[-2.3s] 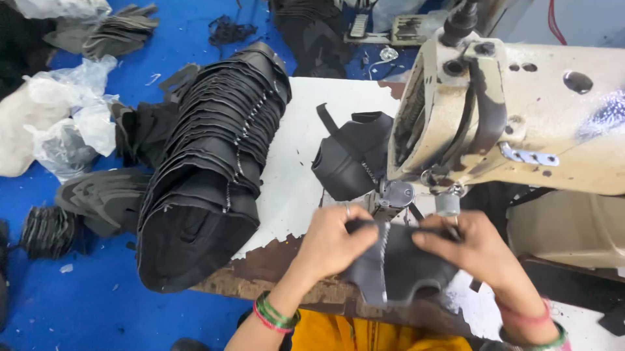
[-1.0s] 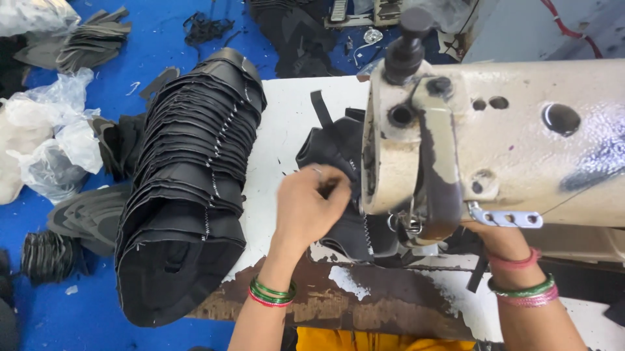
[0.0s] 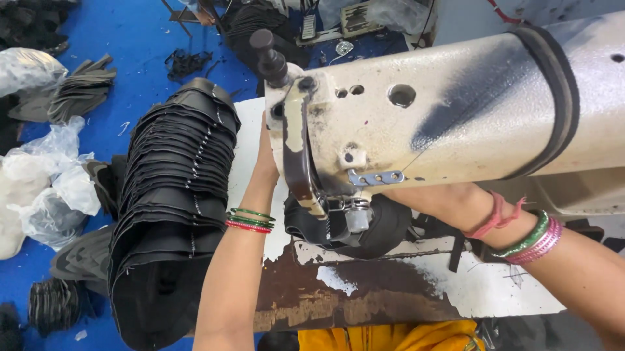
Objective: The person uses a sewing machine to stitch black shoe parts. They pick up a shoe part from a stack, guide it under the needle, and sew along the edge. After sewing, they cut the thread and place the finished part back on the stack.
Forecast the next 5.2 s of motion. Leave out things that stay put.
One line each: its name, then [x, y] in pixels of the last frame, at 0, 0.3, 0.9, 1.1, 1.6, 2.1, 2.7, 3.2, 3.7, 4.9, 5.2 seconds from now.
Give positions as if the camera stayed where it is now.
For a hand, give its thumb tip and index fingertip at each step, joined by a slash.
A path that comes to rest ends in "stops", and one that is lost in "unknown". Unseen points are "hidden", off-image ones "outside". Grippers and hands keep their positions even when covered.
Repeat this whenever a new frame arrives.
black shoe upper with white zigzag seam: [344, 226] [344, 226] [344, 226] [344, 226] [344, 226] [344, 226] [329, 218] stops
narrow black fabric strip: hidden hidden hidden hidden [454, 222] [364, 318] [317, 244] [319, 246] [320, 246] [322, 240] [326, 241]
metal thread snips: hidden hidden hidden hidden [470, 231] [407, 339] [344, 259] [346, 262] [345, 262] [335, 257] [336, 256]
left hand: [296, 110]/[301, 103] [315, 117]/[313, 114] [313, 99]/[301, 92] [292, 90]/[271, 57] [298, 247]/[290, 239] [334, 316]/[340, 305] [309, 230]/[303, 229] [315, 230]/[305, 230] [312, 227]/[308, 219] [319, 217]/[308, 212] [321, 215]/[310, 205]
right hand: [377, 171]/[355, 145] [411, 124]/[372, 121] [386, 175]/[371, 146] [415, 187]/[409, 174] [451, 216]/[454, 210] [389, 337]/[380, 330] [364, 249]/[336, 224] [363, 243]/[337, 225] [366, 246]/[326, 223] [353, 243]/[325, 216] [354, 239]/[325, 214]

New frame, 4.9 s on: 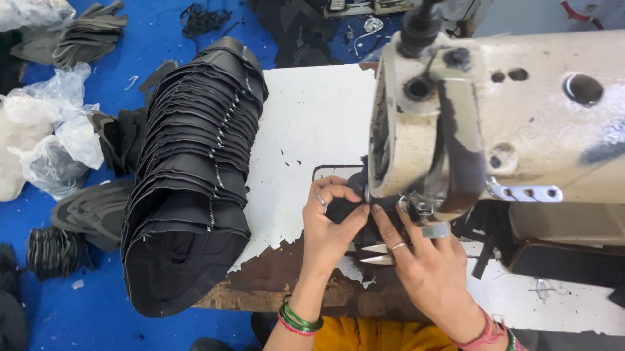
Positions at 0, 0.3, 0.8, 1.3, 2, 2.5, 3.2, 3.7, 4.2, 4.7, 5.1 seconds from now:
black shoe upper with white zigzag seam: [371, 214] [372, 213] [373, 216] [371, 208] [371, 202] [370, 200] [373, 210] [361, 200] [361, 208] [363, 215] [362, 222]
narrow black fabric strip: [367, 234] [371, 236] [374, 247] [369, 266] [373, 250] [376, 238] [353, 212] [360, 214] [368, 216] [377, 219] [374, 220]
metal thread snips: [381, 254] [384, 253] [398, 260] [394, 266] [394, 259] [394, 246] [398, 246] [422, 269] [411, 286] [399, 305] [394, 290]
left hand: [365, 207]/[355, 201] [366, 206]/[355, 193] [358, 227]/[353, 211] [369, 246]/[376, 239] [369, 235]/[379, 228] [364, 227]/[381, 219] [370, 175]/[379, 156] [362, 200]/[356, 186] [348, 201]/[341, 190] [362, 239]/[351, 213] [349, 239]/[354, 222]
right hand: [400, 241]/[377, 208] [403, 237]/[379, 206] [419, 244]/[385, 212] [407, 252]/[391, 221] [411, 247]/[392, 211] [407, 241]/[410, 233] [406, 230]/[404, 218] [428, 252]/[416, 223] [416, 227]/[411, 225] [405, 268]/[398, 249] [407, 271]/[384, 235]

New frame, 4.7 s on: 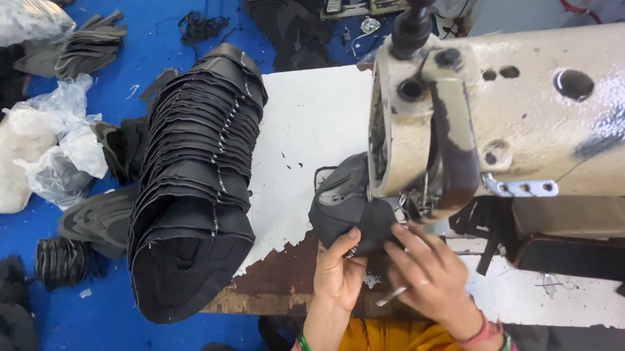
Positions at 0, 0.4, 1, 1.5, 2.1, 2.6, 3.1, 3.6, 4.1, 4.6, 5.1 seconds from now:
black shoe upper with white zigzag seam: [353, 210] [354, 214] [355, 210] [349, 201] [339, 192] [330, 181] [332, 164] stops
black shoe upper with white zigzag seam: hidden hidden hidden hidden [186, 271] [186, 271] [186, 271] [181, 281] [212, 326] [397, 338] [375, 263]
narrow black fabric strip: [367, 213] [354, 235] [356, 209] [369, 192] [355, 140] [354, 123] [257, 174] stops
metal thread snips: [393, 294] [387, 281] [389, 278] [391, 262] [391, 246] [417, 274] [436, 294] [390, 321] [318, 275] hidden hidden
left hand: [355, 234]/[344, 209] [343, 234]/[348, 218] [343, 228]/[351, 214] [351, 220]/[344, 202] [350, 213]/[342, 198] [348, 200]/[341, 200] [294, 235]/[294, 249] [207, 246]/[194, 240] [242, 312]/[231, 287] outside [352, 222]/[351, 223]
right hand: [397, 259]/[389, 241] [400, 262]/[375, 228] [416, 274]/[373, 226] [412, 250]/[376, 212] [406, 237]/[388, 207] [406, 228]/[408, 214] [437, 295]/[428, 267] [387, 312]/[375, 300] [320, 276]/[291, 256] [441, 337]/[429, 313] [395, 229]/[397, 211]

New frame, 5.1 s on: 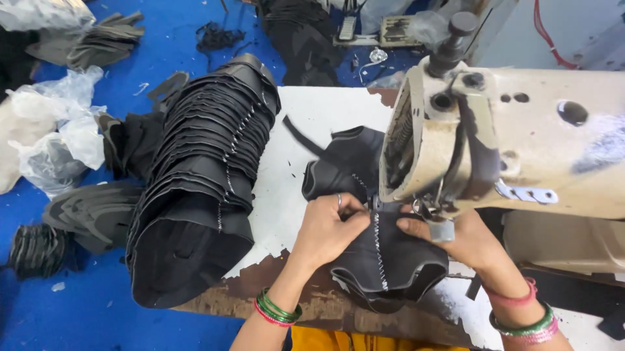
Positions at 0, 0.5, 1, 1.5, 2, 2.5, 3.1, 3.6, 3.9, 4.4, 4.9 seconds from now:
black shoe upper with white zigzag seam: [344, 166] [344, 166] [344, 166] [358, 140] [374, 113] [338, 65] hidden hidden hidden hidden hidden
black shoe upper with white zigzag seam: [386, 255] [383, 242] [377, 243] [385, 243] [385, 243] [385, 243] [385, 243] [385, 243] [383, 236] [380, 231] [380, 228]
narrow black fabric strip: hidden hidden hidden hidden hidden hidden [443, 293] [376, 303] [373, 266] [373, 252] [377, 257]
metal thread snips: hidden hidden hidden hidden hidden hidden hidden [455, 307] [393, 273] [395, 279] [389, 274]
left hand: [365, 216]/[363, 218] [360, 197]/[361, 197] [363, 187]/[367, 184] [414, 128]/[405, 102] [404, 119]/[400, 97] [355, 144]/[343, 115] [437, 316]/[436, 281] [360, 281]/[358, 273] [373, 247]/[365, 245] [371, 232]/[363, 235] [377, 229]/[367, 236]
right hand: [404, 228]/[407, 213] [414, 222]/[410, 206] [435, 221]/[444, 182] [478, 201]/[472, 183] [425, 198]/[423, 167] [450, 235]/[459, 234] [458, 278]/[454, 272] [426, 302]/[419, 285] [416, 273]/[397, 234] [405, 258]/[395, 235] [412, 273]/[384, 229]

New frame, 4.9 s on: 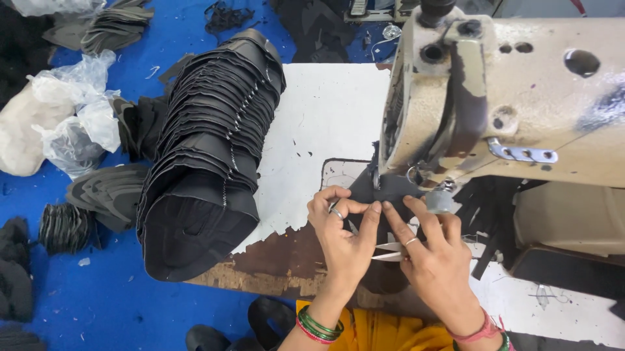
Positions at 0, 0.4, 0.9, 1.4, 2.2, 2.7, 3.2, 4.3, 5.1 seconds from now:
black shoe upper with white zigzag seam: [383, 207] [386, 210] [389, 213] [382, 206] [377, 200] [384, 211] [376, 198] [373, 191] [373, 191]
narrow black fabric strip: [379, 234] [383, 248] [382, 257] [370, 241] [374, 227] [379, 240] [374, 251] [379, 229] hidden
metal thread snips: [391, 252] [393, 256] [388, 257] [374, 249] [381, 242] [403, 257] [396, 250] [400, 226] [452, 256]
left hand: [379, 207]/[369, 213] [379, 199]/[358, 163] [373, 206]/[368, 175] [370, 200]/[364, 168] [371, 191]/[362, 162] [371, 226]/[382, 213] [370, 226]/[381, 221] [373, 198]/[383, 192] [371, 176]/[367, 168]
right hand: [414, 250]/[386, 206] [416, 252]/[387, 210] [410, 249]/[389, 212] [398, 246]/[383, 204] [404, 235]/[385, 195] [404, 228]/[394, 212] [407, 231]/[395, 206] [410, 220]/[403, 193] [447, 231]/[445, 224]

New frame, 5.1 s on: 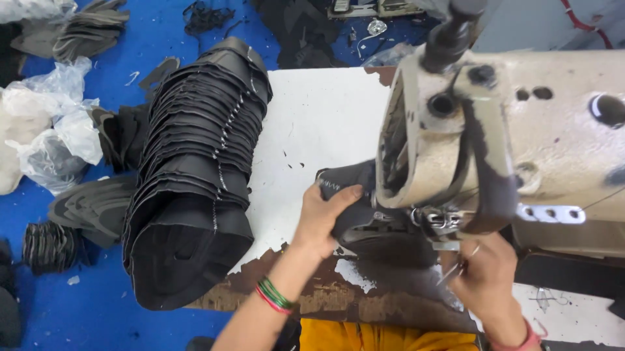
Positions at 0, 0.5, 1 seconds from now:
black shoe upper with white zigzag seam: [366, 207] [356, 204] [353, 200]
metal thread snips: [450, 272] [403, 269] [399, 262]
right hand: [444, 245]/[441, 239] [424, 257]/[394, 209] [417, 252]/[392, 205]

